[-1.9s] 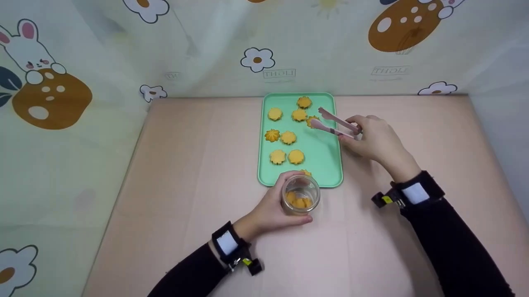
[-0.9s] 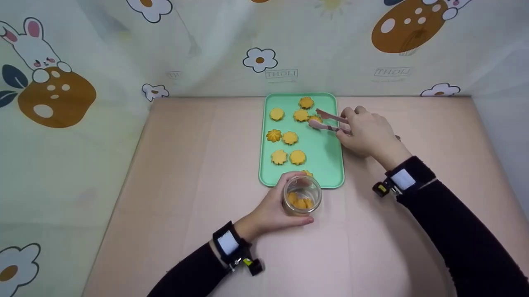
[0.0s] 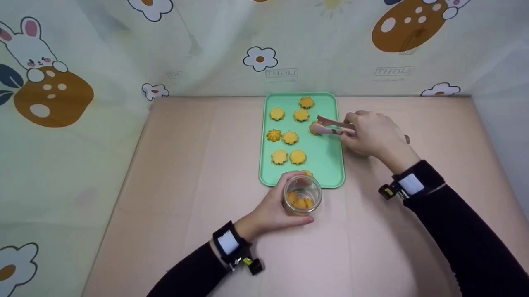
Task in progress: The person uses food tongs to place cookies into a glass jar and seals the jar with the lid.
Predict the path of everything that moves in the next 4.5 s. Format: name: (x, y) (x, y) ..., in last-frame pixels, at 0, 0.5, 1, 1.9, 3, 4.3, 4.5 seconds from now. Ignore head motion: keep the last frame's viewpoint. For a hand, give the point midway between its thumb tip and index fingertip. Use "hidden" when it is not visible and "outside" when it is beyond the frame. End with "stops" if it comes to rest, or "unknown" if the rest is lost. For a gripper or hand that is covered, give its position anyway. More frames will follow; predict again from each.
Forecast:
pink food tongs: (341, 129) (343, 136) (342, 135) (340, 138) (340, 141) (339, 144) (335, 146)
flower-shaped cookie: (317, 128) (319, 133) (318, 131) (312, 137) (314, 139) (308, 142) (308, 142)
right hand: (343, 133) (345, 139) (344, 140) (341, 142) (343, 147) (341, 149) (336, 151)

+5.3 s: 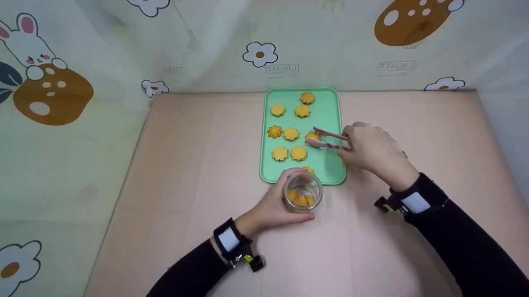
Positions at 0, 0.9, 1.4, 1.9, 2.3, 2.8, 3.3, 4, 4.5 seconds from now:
pink food tongs: (338, 142) (335, 144) (342, 143) (340, 139) (341, 136) (345, 134) (336, 136) (339, 142) (342, 148)
flower-shaped cookie: (312, 138) (311, 140) (316, 137) (317, 134) (318, 132) (316, 133) (316, 133) (318, 141) (320, 146)

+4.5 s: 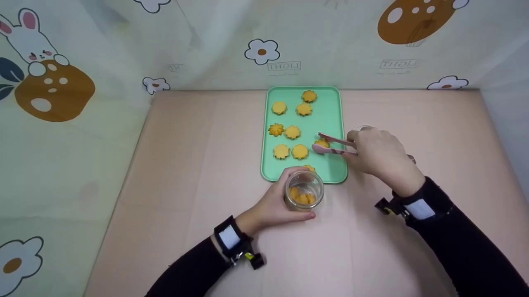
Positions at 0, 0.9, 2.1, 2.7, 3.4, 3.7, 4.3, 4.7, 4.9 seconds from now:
pink food tongs: (344, 147) (347, 148) (349, 157) (347, 160) (349, 154) (344, 157) (344, 157) (348, 155) (350, 153)
right hand: (345, 153) (348, 152) (349, 164) (345, 166) (350, 160) (345, 164) (345, 165) (349, 161) (352, 159)

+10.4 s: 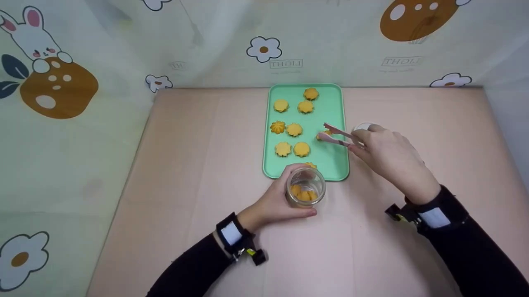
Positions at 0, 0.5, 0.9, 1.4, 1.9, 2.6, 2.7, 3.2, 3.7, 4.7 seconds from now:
pink food tongs: (349, 140) (351, 137) (357, 155) (346, 187) (345, 158) (325, 147) (325, 147) (323, 151) (323, 153) (350, 146)
flower-shaped cookie: (324, 135) (322, 130) (311, 150) (307, 189) (307, 194) (307, 194) (307, 194) (308, 199) stops
flower-shaped cookie: (302, 148) (302, 148) (302, 148) (302, 148) (302, 148) (302, 148) (302, 148) (302, 148) (302, 151) (316, 135)
right hand: (348, 146) (352, 142) (363, 161) (347, 193) (346, 163) (324, 149) (323, 150) (322, 155) (324, 159) (355, 154)

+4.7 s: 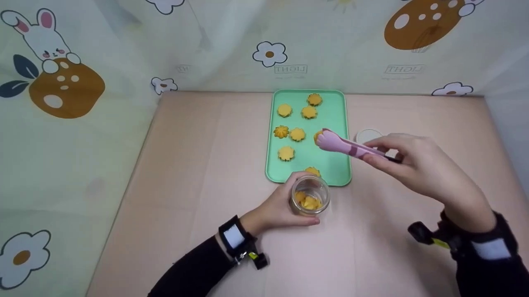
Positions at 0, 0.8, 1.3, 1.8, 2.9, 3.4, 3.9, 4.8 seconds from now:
pink food tongs: (355, 149) (347, 195) (348, 183) (351, 157) (336, 175) (336, 172) (341, 166) (350, 177)
flower-shaped cookie: (321, 138) (309, 194) (307, 197) (304, 196) stops
left hand: (314, 201) (314, 202) (314, 201) (306, 202) (302, 198) (303, 197) stops
right hand: (359, 158) (350, 201) (353, 188) (356, 163) (340, 180) (339, 176) (345, 171) (356, 183)

